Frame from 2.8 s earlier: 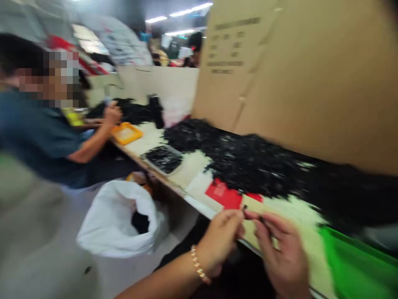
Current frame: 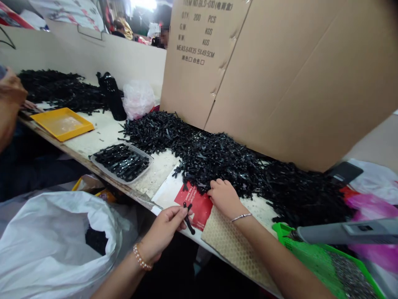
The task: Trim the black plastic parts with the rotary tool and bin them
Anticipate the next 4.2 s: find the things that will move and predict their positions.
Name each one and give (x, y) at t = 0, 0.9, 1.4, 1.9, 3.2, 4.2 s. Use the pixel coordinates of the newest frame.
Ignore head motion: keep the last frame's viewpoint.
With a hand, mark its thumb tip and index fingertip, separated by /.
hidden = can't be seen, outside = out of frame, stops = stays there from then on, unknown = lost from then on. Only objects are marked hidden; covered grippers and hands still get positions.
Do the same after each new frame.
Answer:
black plastic linkage assembly: (188, 219) (213, 224) (225, 242) (231, 255) (232, 255) (229, 246)
small black plastic link: hidden (217, 202) (231, 223) (239, 239) (236, 234) (236, 227)
left hand: (191, 209)/(193, 220) (211, 212)/(215, 222) (224, 228)/(229, 231) (240, 251)/(239, 253) (240, 257)/(235, 266) (236, 244)/(225, 240)
right hand: (211, 195)/(211, 199) (227, 196)/(223, 197) (240, 251)/(233, 247) (245, 238)/(236, 224) (239, 241)/(228, 221) (238, 233)/(236, 222)

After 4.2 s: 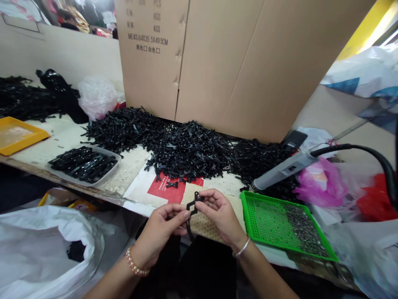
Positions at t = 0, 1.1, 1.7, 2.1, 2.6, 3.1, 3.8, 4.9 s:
black plastic linkage assembly: (190, 216) (199, 216) (208, 212) (234, 207) (233, 200) (240, 204) stops
gray corded rotary tool: (283, 170) (283, 170) (283, 170) (293, 167) (306, 175) (316, 180) (309, 188) (312, 188)
left hand: (193, 213)/(189, 213) (205, 220)/(202, 218) (217, 218)/(212, 215) (242, 203)/(233, 204) (242, 198)/(237, 199) (250, 203)/(243, 204) (252, 205)/(239, 204) (251, 205)/(238, 204)
right hand: (197, 204)/(199, 195) (210, 225)/(210, 215) (217, 225)/(216, 211) (264, 176)/(280, 164) (268, 177)/(280, 162) (277, 184)/(282, 169) (280, 185)/(276, 185) (286, 184)/(281, 183)

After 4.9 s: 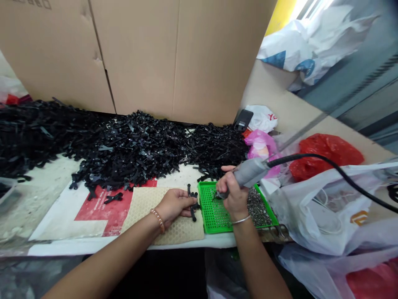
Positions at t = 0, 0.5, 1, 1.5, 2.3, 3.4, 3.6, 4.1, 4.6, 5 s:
gray corded rotary tool: (244, 176) (230, 166) (228, 166) (229, 166) (217, 165) (245, 185) stops
right hand: (229, 172)/(226, 170) (220, 160)/(214, 161) (217, 160)/(213, 161) (218, 161)/(214, 161) (203, 164)/(202, 165) (225, 177)/(225, 176) stops

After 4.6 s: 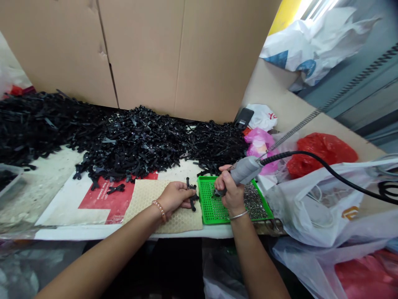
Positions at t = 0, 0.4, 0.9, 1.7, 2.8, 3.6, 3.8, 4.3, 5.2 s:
gray corded rotary tool: (241, 174) (241, 175) (241, 174) (235, 172) (234, 170) (231, 170) (232, 170) (231, 171) (220, 167)
right hand: (224, 171)/(223, 170) (223, 172)/(223, 172) (226, 171)/(225, 170) (220, 167)/(215, 167) (218, 167)/(214, 166) (215, 168)/(212, 166) (214, 168)/(212, 167) (213, 170)/(211, 167) (201, 173)/(198, 172)

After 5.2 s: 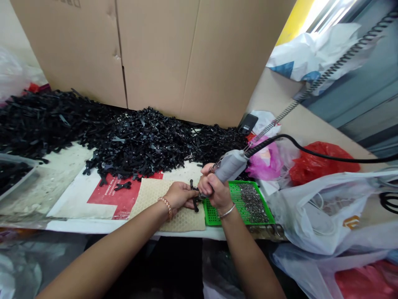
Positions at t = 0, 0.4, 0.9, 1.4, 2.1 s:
gray corded rotary tool: (226, 169) (251, 175) (244, 178) (243, 178) (237, 167)
right hand: (208, 175)/(204, 173) (237, 170)/(235, 169) (229, 174)/(228, 174) (226, 175)/(227, 176) (223, 162)/(220, 161)

